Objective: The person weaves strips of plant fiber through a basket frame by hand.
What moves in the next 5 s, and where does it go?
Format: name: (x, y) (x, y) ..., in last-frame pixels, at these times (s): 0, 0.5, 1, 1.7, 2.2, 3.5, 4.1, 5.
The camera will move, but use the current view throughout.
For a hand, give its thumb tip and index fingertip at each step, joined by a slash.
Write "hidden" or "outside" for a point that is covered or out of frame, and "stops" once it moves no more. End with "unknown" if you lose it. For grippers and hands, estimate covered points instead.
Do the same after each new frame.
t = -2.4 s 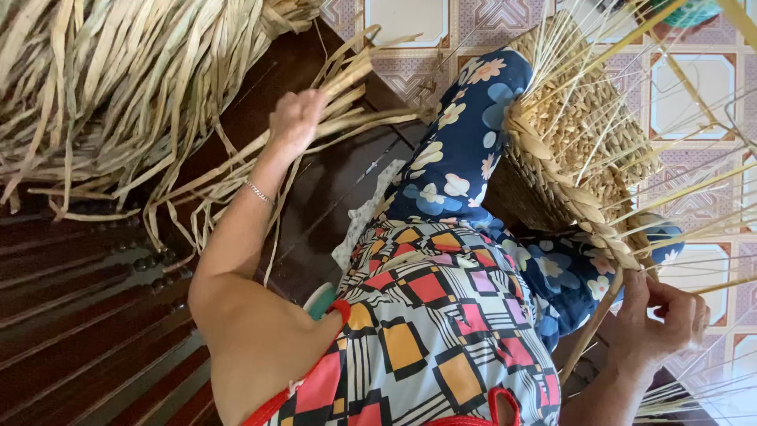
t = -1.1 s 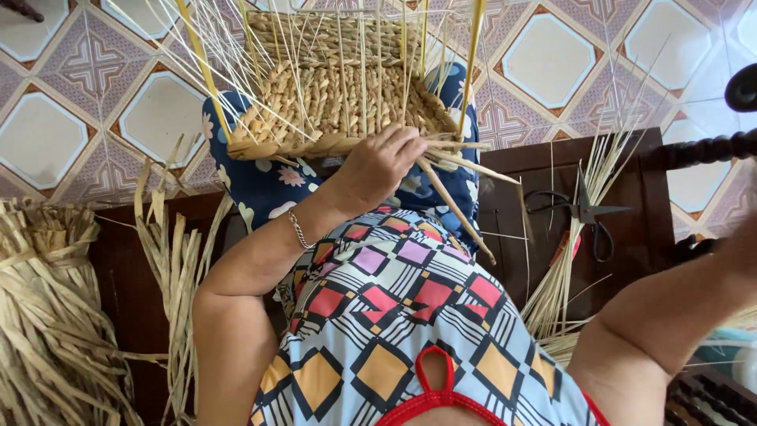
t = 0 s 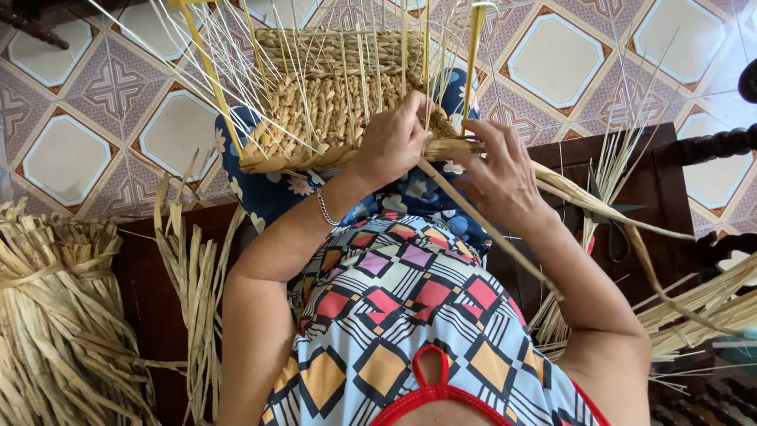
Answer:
long thick dried fiber strip: (580, 199) (565, 192) (568, 194) (563, 220) (564, 213) (540, 204) (607, 179) (610, 186)
left hand: (431, 129)/(428, 112) (422, 140)/(415, 107) (449, 132)/(457, 101) (467, 121)/(453, 118) (467, 133)/(465, 121) (472, 139)/(478, 133) (482, 148)/(490, 125) (472, 136)/(482, 119)
right hand: (457, 177)/(447, 152) (461, 134)/(468, 134) (482, 134)/(482, 112) (521, 111)/(498, 126) (510, 151)/(507, 138) (459, 189)/(450, 181) (480, 150)/(490, 134) (477, 152)/(480, 137)

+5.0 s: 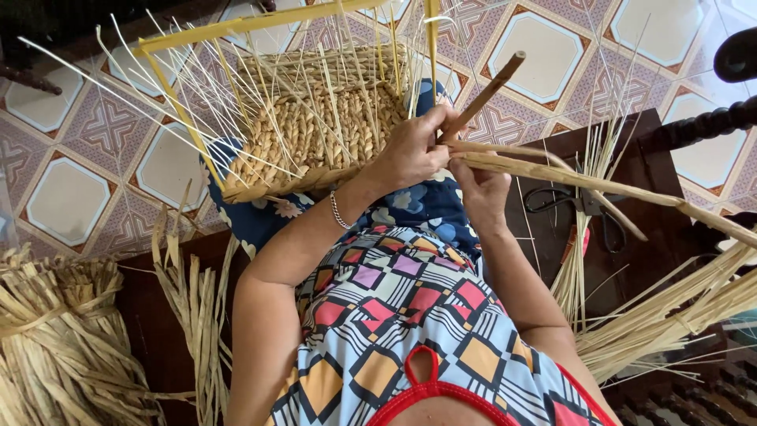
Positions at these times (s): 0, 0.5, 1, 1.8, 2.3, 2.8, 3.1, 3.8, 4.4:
woven basket with yellow frame: (322, 122) (327, 122) (327, 118) (319, 120) (327, 118) (318, 123) (314, 120) (305, 125) (305, 122)
long thick dried fiber strip: (591, 183) (600, 133) (450, 43) (434, 81) (408, 126) (348, 166) (288, 180) (186, 226) (256, 188)
left hand: (448, 146)/(457, 127) (447, 156)/(443, 153) (421, 178)/(440, 158) (429, 159)/(435, 136) (398, 200)/(414, 188) (344, 218)/(352, 206) (309, 223)/(302, 219) (325, 263)/(326, 252) (350, 167)/(347, 158)
right hand: (456, 160)/(458, 145) (459, 148)/(454, 141) (445, 137)/(457, 116) (437, 127)/(436, 117) (442, 117)/(457, 115) (431, 142)/(426, 142) (433, 174)/(421, 147) (400, 162)/(395, 142) (408, 153)/(402, 144)

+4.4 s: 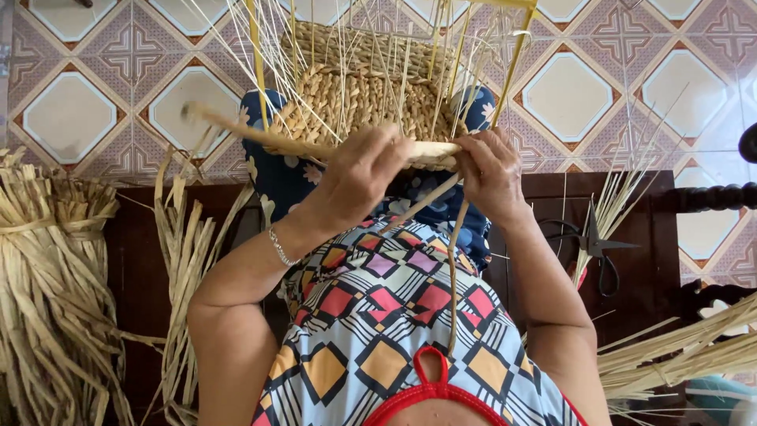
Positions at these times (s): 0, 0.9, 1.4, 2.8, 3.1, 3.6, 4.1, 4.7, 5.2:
long thick dried fiber strip: (307, 148) (282, 189) (344, 178) (280, 171) (395, 181) (414, 179) (397, 218) (390, 215) (427, 181)
left hand: (405, 151)/(407, 141) (413, 169)/(401, 172) (447, 185)/(450, 151) (401, 169)/(400, 165) (438, 152)/(451, 140) (449, 153)/(442, 153) (414, 147)/(421, 129) (413, 169)/(405, 163) (401, 203)/(402, 187)
right hand: (459, 152)/(457, 142) (457, 156)/(457, 147) (457, 151)/(458, 140) (474, 184)/(465, 150) (478, 150)/(483, 138) (480, 147)/(480, 137) (459, 164)/(454, 147) (468, 137)/(473, 143) (457, 135)/(451, 122)

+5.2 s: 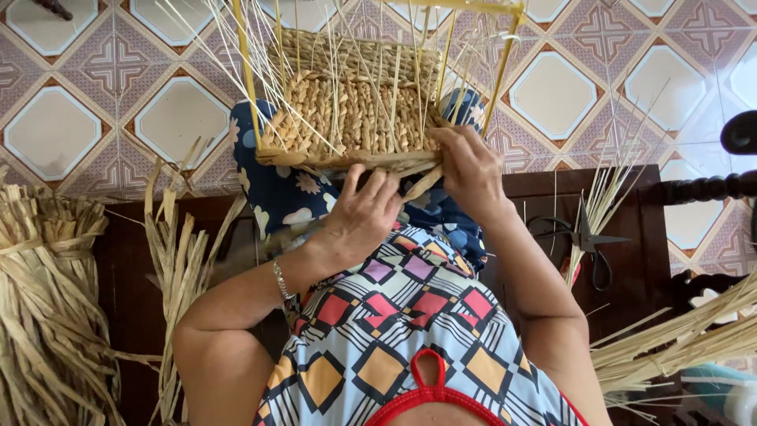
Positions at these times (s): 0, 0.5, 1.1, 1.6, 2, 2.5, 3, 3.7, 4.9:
woven basket with yellow frame: (357, 102) (356, 106) (356, 105) (355, 102) (354, 99) (353, 102) (359, 102) (354, 103) (313, 114)
long thick dried fiber strip: (416, 189) (340, 63) (299, 62) (265, 167) (272, 210) (274, 213) (399, 182) (372, 210) (340, 231)
left hand: (392, 211)/(393, 195) (419, 153)/(410, 149) (407, 171)/(415, 173) (371, 159)/(362, 158) (382, 200)/(377, 169) (395, 171)/(398, 160) (411, 156)/(404, 152) (386, 154)/(382, 152) (224, 214)/(213, 211)
right hand: (444, 142)/(438, 130) (446, 155)/(446, 146) (442, 148)/(440, 142) (421, 154)/(427, 155) (426, 127)/(438, 127) (426, 166)/(417, 146) (434, 151)/(431, 138) (414, 143)/(414, 144) (423, 127)/(417, 129)

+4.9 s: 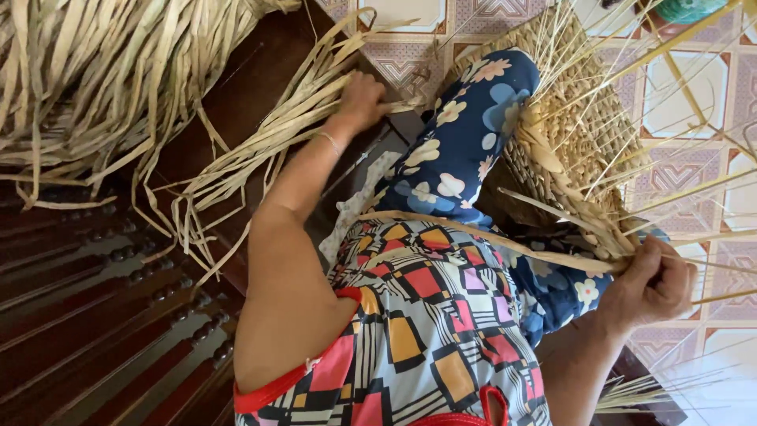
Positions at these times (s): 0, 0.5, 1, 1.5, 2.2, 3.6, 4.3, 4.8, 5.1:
woven basket with yellow frame: (574, 136) (585, 143) (635, 173) (681, 193) (669, 190) (658, 184) (653, 183) (659, 188) (650, 182)
long thick dried fiber strip: (473, 233) (475, 238) (516, 259) (617, 289) (613, 287) (563, 123) (507, 159) (509, 144) (493, 149)
thin dried fiber strips: (319, 112) (328, 113) (492, 172) (570, 190) (567, 199) (528, 195) (528, 187) (493, 152) (501, 126)
left hand: (386, 110)/(381, 98) (404, 97)/(405, 85) (586, 250)/(612, 238) (651, 277)/(662, 272) (574, 294)/(608, 280) (614, 290)/(616, 279) (571, 269)/(595, 239) (620, 233)/(630, 220) (593, 257)/(625, 245)
right hand: (652, 251)/(645, 247) (646, 256)/(647, 248) (656, 272)/(657, 275) (646, 289)/(664, 296) (662, 266)/(723, 265) (643, 260)/(651, 253) (642, 243)/(676, 234) (617, 259)/(636, 248) (636, 254)/(640, 259)

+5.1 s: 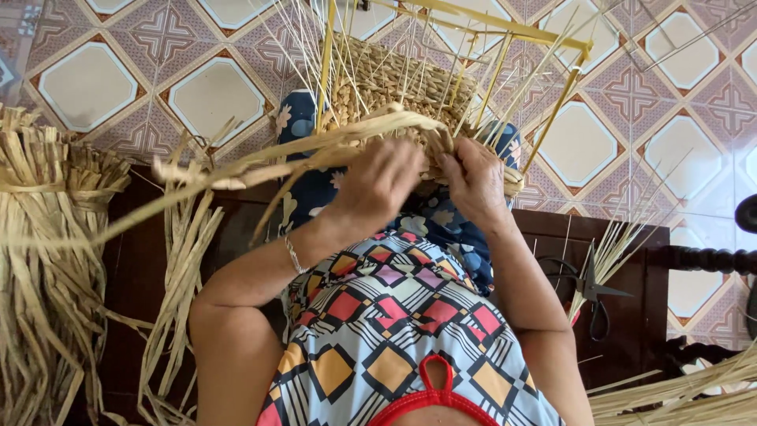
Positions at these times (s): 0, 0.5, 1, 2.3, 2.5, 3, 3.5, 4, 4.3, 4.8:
long thick dried fiber strip: (284, 169) (285, 159) (380, 177) (377, 189) (390, 185) (369, 202) (357, 195) (313, 187) (334, 103) (337, 159)
thin dried fiber strips: (278, 150) (369, 7) (409, 72) (381, 91) (399, 124) (316, 139) (304, 177) (300, 168) (291, 195) (387, 190)
left hand: (419, 182)/(421, 159) (419, 134)/(422, 134) (419, 127)/(430, 95) (351, 136)/(354, 141) (378, 165)/(387, 174) (322, 173)/(334, 180) (339, 223)/(333, 205) (381, 201)/(378, 191) (394, 184)/(388, 153) (378, 155)/(378, 144)
right hand: (444, 156)/(450, 157) (449, 140)/(463, 125) (435, 153)/(431, 147) (414, 155)/(425, 164) (418, 156)/(424, 159) (426, 148)/(428, 142) (417, 144)/(425, 128) (417, 157)/(417, 145) (421, 147)/(422, 145) (420, 152)/(414, 149)

